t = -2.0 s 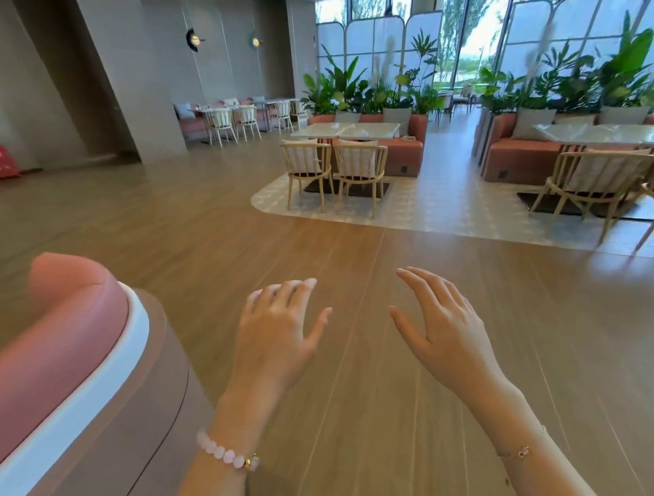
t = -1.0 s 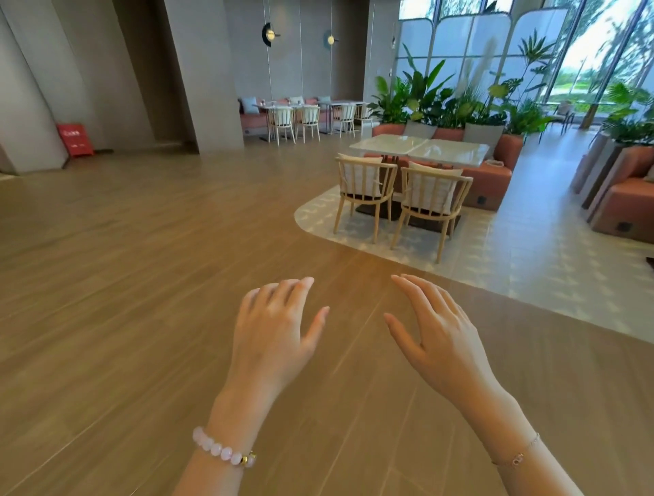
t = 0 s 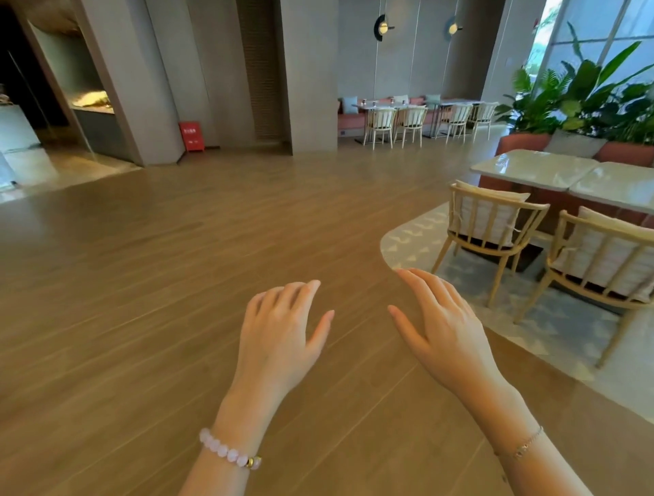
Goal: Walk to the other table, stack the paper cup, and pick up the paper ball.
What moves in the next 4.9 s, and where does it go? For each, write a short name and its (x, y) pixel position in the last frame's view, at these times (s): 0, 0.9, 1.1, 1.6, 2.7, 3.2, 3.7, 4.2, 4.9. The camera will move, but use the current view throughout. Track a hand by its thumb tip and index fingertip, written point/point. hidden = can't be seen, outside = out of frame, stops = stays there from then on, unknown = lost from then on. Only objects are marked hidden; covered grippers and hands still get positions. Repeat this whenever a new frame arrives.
left hand: (328, 312)/(313, 286) (309, 169)/(304, 163) (307, 162)/(302, 158) (326, 134)/(322, 131) (344, 116)/(342, 115) (357, 109)/(356, 107) (367, 109)/(365, 107) (370, 102)/(369, 100) (379, 100)/(378, 98)
right hand: (393, 306)/(399, 270) (333, 165)/(341, 158) (332, 160)/(338, 152) (342, 136)/(347, 130) (354, 117)/(358, 114) (366, 109)/(369, 106) (376, 109)/(379, 106) (377, 101)/(380, 99) (387, 100)/(389, 97)

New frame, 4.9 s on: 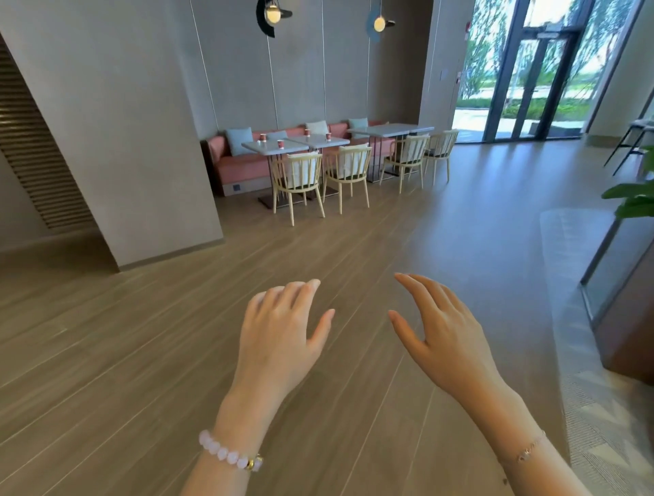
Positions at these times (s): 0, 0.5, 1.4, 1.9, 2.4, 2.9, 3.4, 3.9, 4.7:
left hand: (326, 312)/(312, 285) (322, 224)/(314, 215) (294, 168)/(289, 163) (286, 150)/(281, 147) (269, 143)/(265, 140) (257, 134)/(253, 133) (252, 131)/(249, 129) (244, 129)/(241, 128) (230, 124)/(228, 124)
right hand: (390, 312)/(398, 278) (359, 225)/(365, 209) (313, 164)/(316, 155) (301, 148)/(302, 142) (282, 141)/(283, 136) (267, 135)/(268, 131) (261, 131)/(261, 127) (252, 128)/(252, 125) (237, 125)/(238, 122)

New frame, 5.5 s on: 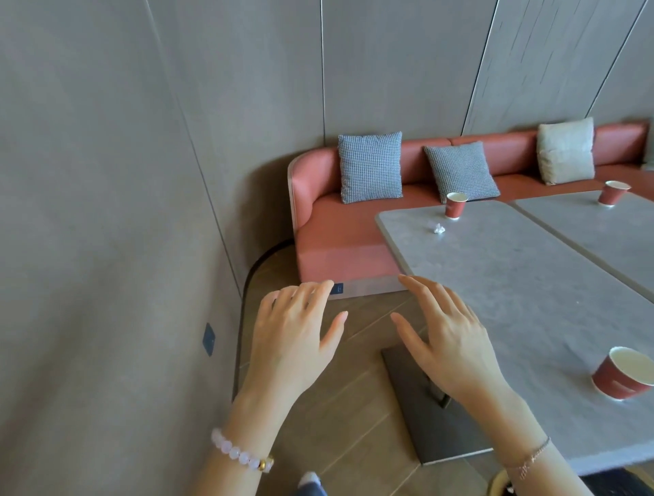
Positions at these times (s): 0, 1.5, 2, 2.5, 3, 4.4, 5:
red paper cup: (455, 206) (455, 206) (455, 206) (455, 206) (455, 206) (457, 204) (476, 175)
left hand: (341, 313)/(326, 291) (403, 157)/(402, 154) (429, 158)/(433, 158) (431, 164)/(439, 166) (431, 176)/(437, 179) (432, 186)/(436, 187) (445, 166)/(453, 167)
right hand: (396, 315)/(404, 282) (421, 163)/(433, 155) (439, 163)/(453, 160) (440, 166)/(455, 170) (440, 178)/(454, 182) (445, 204)/(463, 202) (461, 177)/(481, 173)

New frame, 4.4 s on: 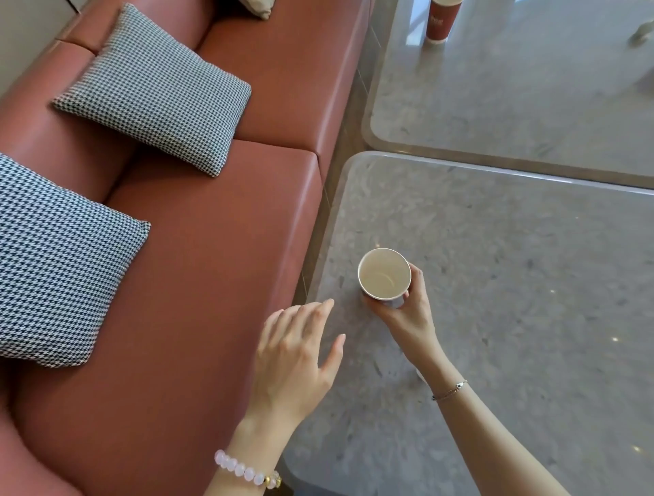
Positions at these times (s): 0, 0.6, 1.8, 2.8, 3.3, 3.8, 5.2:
red paper cup: (384, 277) (464, 259) outside hidden outside outside outside
left hand: (339, 333)/(329, 304) (372, 312)/(362, 269) (640, 482)/(610, 381) outside outside outside outside
right hand: (364, 298)/(390, 263) (423, 286)/(474, 244) outside unknown

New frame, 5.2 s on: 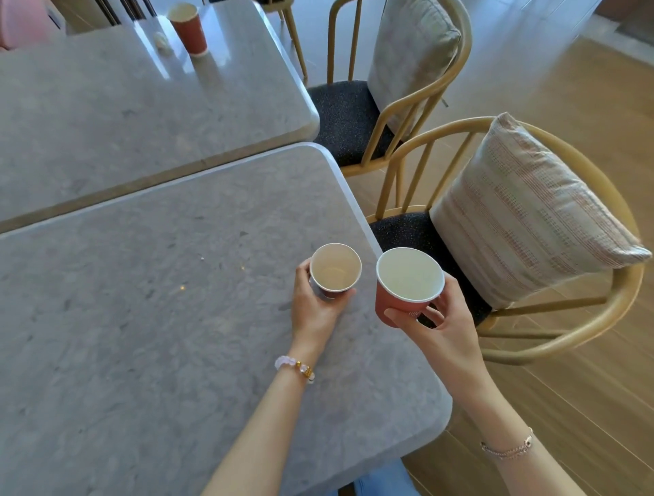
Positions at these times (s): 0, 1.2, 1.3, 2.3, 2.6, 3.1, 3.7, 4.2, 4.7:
red paper cup: (407, 285) (273, 339) (270, 346) (266, 349) (229, 370) (10, 479) outside outside outside
red paper cup: (334, 271) (199, 272) (215, 288) (254, 310) (212, 330) outside outside outside outside
left hand: (356, 289)/(320, 258) (237, 322)/(167, 230) (256, 338)/(184, 244) (143, 379)/(120, 312) (107, 433)/(92, 378) outside outside outside outside
right hand: (384, 314)/(412, 269) (254, 361)/(267, 292) (247, 363)/(260, 290) (245, 378)/(258, 298) (212, 401)/(214, 326) outside outside outside outside

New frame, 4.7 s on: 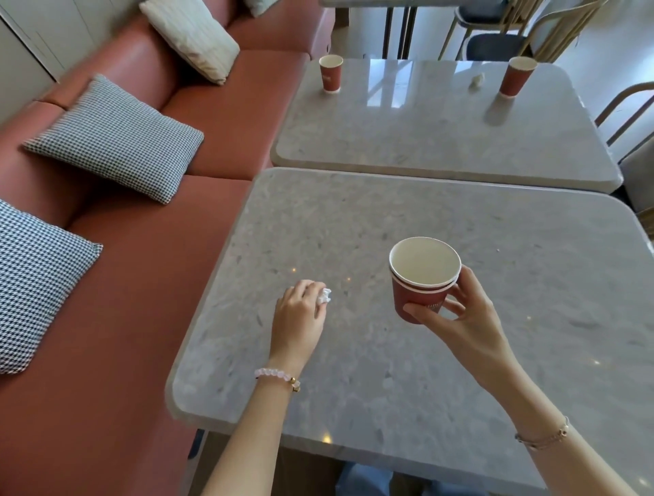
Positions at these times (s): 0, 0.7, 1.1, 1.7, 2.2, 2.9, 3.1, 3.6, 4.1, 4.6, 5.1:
red paper cup: (421, 295) (614, 324) outside hidden hidden hidden hidden outside outside outside outside
red paper cup: (424, 269) (633, 294) outside hidden hidden hidden hidden outside outside outside outside
crumpled white paper ball: (323, 296) (505, 279) outside hidden hidden hidden hidden outside outside outside outside
left hand: (320, 305)/(323, 292) (510, 291)/(512, 274) outside unknown
right hand: (407, 314)/(427, 265) (570, 335)/(645, 293) outside unknown

